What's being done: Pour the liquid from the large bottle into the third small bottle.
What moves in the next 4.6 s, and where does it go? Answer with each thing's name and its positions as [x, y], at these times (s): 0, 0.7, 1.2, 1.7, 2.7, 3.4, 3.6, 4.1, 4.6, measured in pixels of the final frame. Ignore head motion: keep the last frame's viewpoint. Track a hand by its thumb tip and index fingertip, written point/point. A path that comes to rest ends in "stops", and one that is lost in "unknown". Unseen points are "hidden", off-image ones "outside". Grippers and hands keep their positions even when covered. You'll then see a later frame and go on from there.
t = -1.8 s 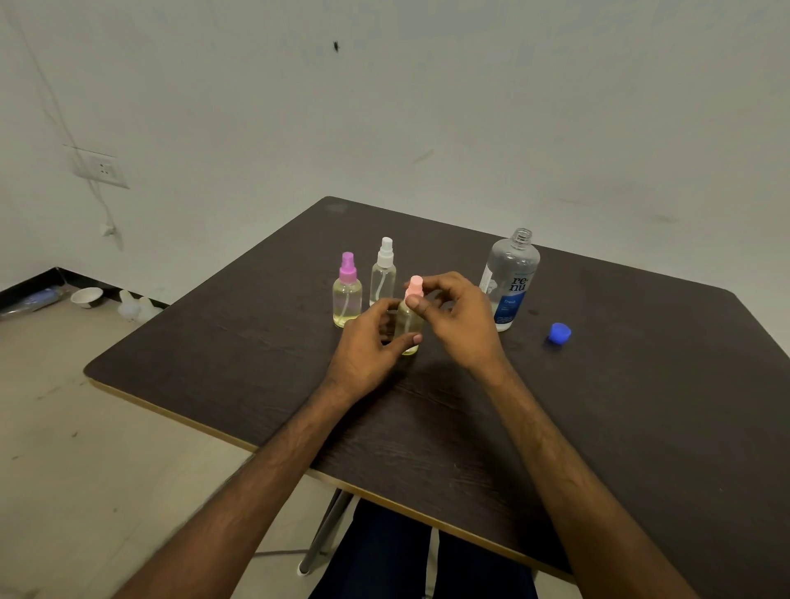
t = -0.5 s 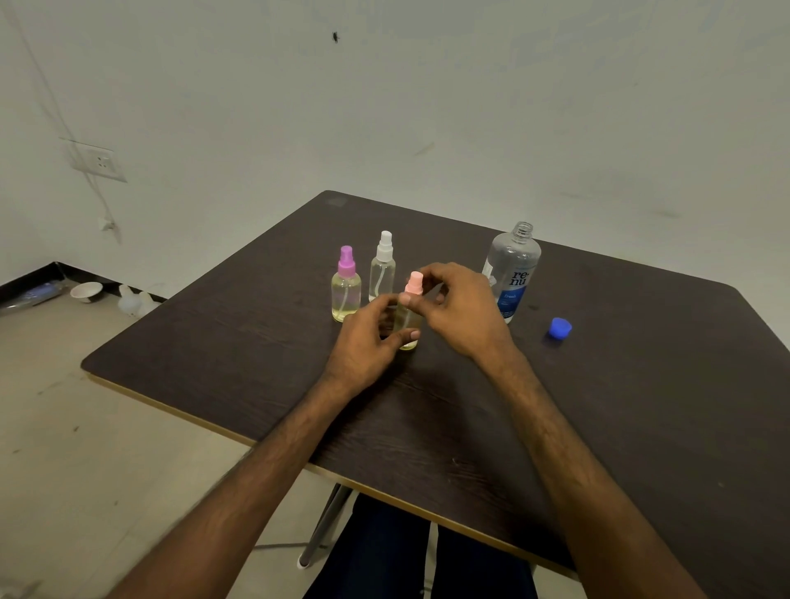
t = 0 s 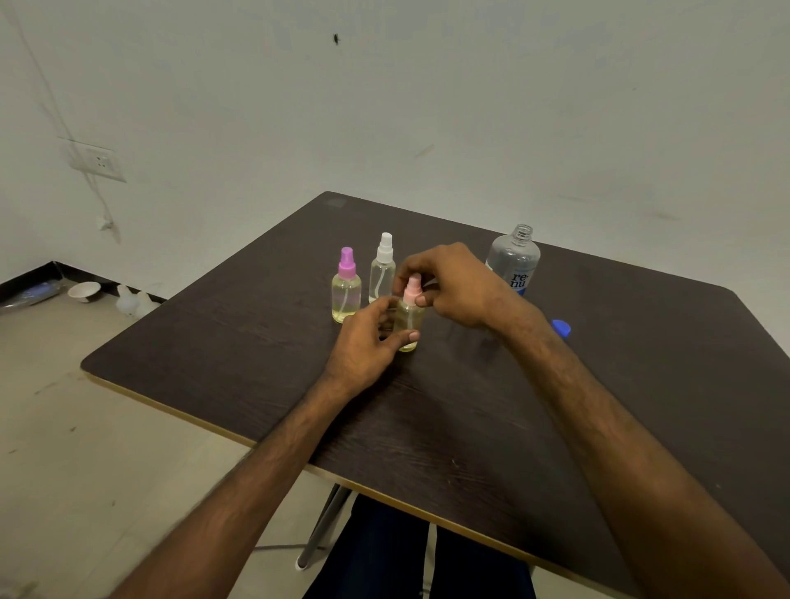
small spray bottle with peach cap: [409, 316] [405, 315] [412, 319] [414, 320] [421, 288] [573, 220] [552, 241] [525, 258] [517, 240]
large clear bottle with blue label: [511, 272] [511, 272] [511, 272] [511, 272] [511, 272] [511, 275] [487, 265] [454, 244] [454, 244]
left hand: [416, 336]/[406, 302] [412, 329]/[408, 306] [409, 333]/[414, 310] [409, 337]/[415, 311] [396, 306]/[394, 289] [534, 312]/[506, 240] [500, 289]/[481, 235] [499, 262]/[455, 210] [511, 284]/[499, 261]
right hand: [418, 304]/[397, 293] [412, 299]/[397, 286] [414, 297]/[416, 289] [422, 302]/[411, 292] [412, 295]/[428, 281] [563, 224]/[576, 217] [541, 248]/[555, 239] [515, 264]/[531, 251] [509, 248]/[525, 238]

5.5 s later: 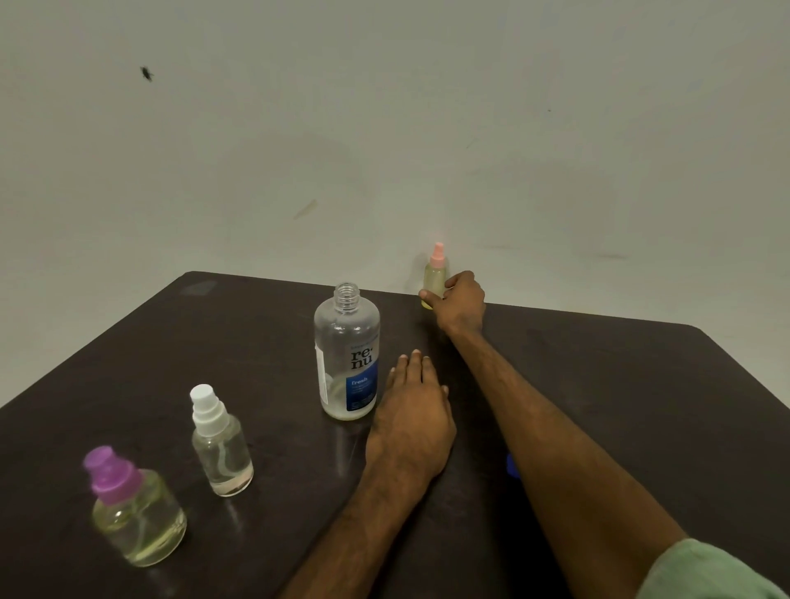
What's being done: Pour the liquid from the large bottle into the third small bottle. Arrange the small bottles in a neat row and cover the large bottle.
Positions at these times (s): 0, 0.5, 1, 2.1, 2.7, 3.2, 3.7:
small spray bottle with white cap: [220, 443] [220, 443] [220, 443] [457, 297] [472, 287] [465, 278] [461, 278]
left hand: [445, 382]/[428, 346] [443, 378]/[425, 342] [442, 457]/[434, 420] [463, 417]/[443, 366] [469, 372]/[451, 343] stops
right hand: [424, 290]/[451, 283] [432, 294]/[456, 281] [433, 361]/[441, 349] [437, 306]/[476, 274] [465, 295]/[484, 276] [463, 289]/[479, 273] [460, 296]/[481, 281]

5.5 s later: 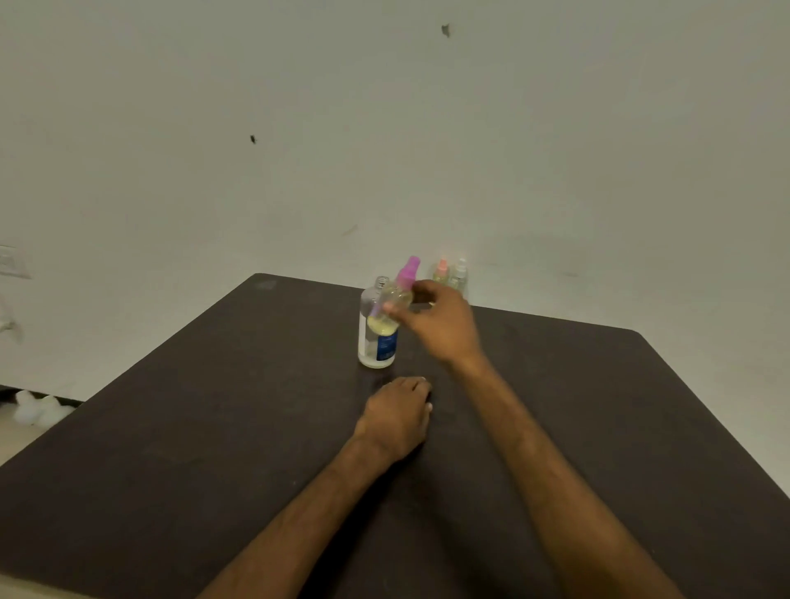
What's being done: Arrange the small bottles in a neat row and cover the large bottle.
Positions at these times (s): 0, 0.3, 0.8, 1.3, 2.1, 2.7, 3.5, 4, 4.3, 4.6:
small spray bottle with purple cap: [394, 299] [482, 283] [476, 290] [475, 288] [480, 282] stops
large clear bottle with blue label: [378, 326] [378, 326] [378, 326] [378, 326] [378, 326] [435, 363] [441, 377] stops
blue bottle cap: [487, 396] [487, 396] [487, 396] [487, 396] [486, 397] [499, 369] [452, 325] stops
left hand: [429, 398]/[426, 385] [445, 380]/[442, 367] [448, 375]/[447, 359] [447, 374]/[446, 359] [390, 341]/[349, 310] [450, 398]/[432, 350] [457, 411]/[441, 355] stops
right hand: [385, 306]/[400, 289] [474, 287]/[488, 279] [470, 295]/[482, 291] [471, 295]/[495, 288] [468, 394]/[474, 381] [490, 377]/[496, 360] [452, 330]/[455, 315] [424, 343]/[456, 323] [445, 334]/[429, 316] [424, 333]/[452, 327]

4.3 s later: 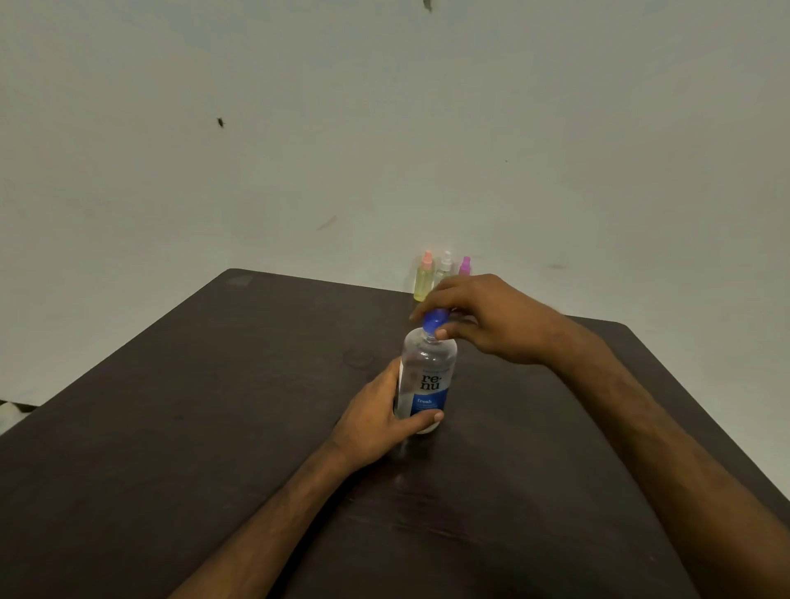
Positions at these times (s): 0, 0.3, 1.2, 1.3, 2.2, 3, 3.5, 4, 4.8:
large clear bottle with blue label: [427, 377] [426, 377] [427, 378] [428, 376] [426, 377] [426, 376] [426, 376] [425, 376] [423, 347]
blue bottle cap: [436, 321] [433, 318] [435, 317] [435, 317] [432, 325] [433, 319] [432, 321] [435, 321] [430, 294]
left hand: [442, 412]/[424, 356] [442, 412]/[424, 357] [442, 413]/[423, 359] [442, 412]/[422, 358] [441, 414]/[421, 359] [441, 412]/[421, 361] [440, 412]/[421, 359] [440, 415]/[421, 357] [416, 411]/[387, 353]
right hand: [431, 332]/[413, 313] [407, 332]/[438, 325] [406, 332]/[440, 327] [410, 331]/[412, 311] [401, 314]/[443, 325] [400, 336]/[455, 325] [434, 322]/[426, 313] [432, 347]/[435, 311] [407, 374]/[441, 339]

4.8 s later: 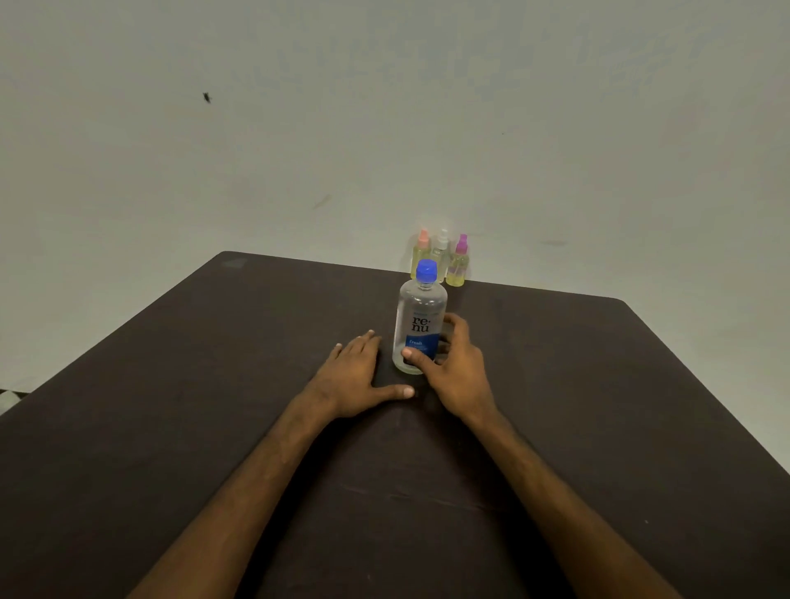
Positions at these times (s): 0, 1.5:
large clear bottle with blue label: [420, 324] [389, 246]
blue bottle cap: [426, 270] [394, 208]
left hand: [414, 387]/[384, 331] [402, 349]/[375, 313]
right hand: [405, 350]/[437, 315] [384, 268]/[404, 257]

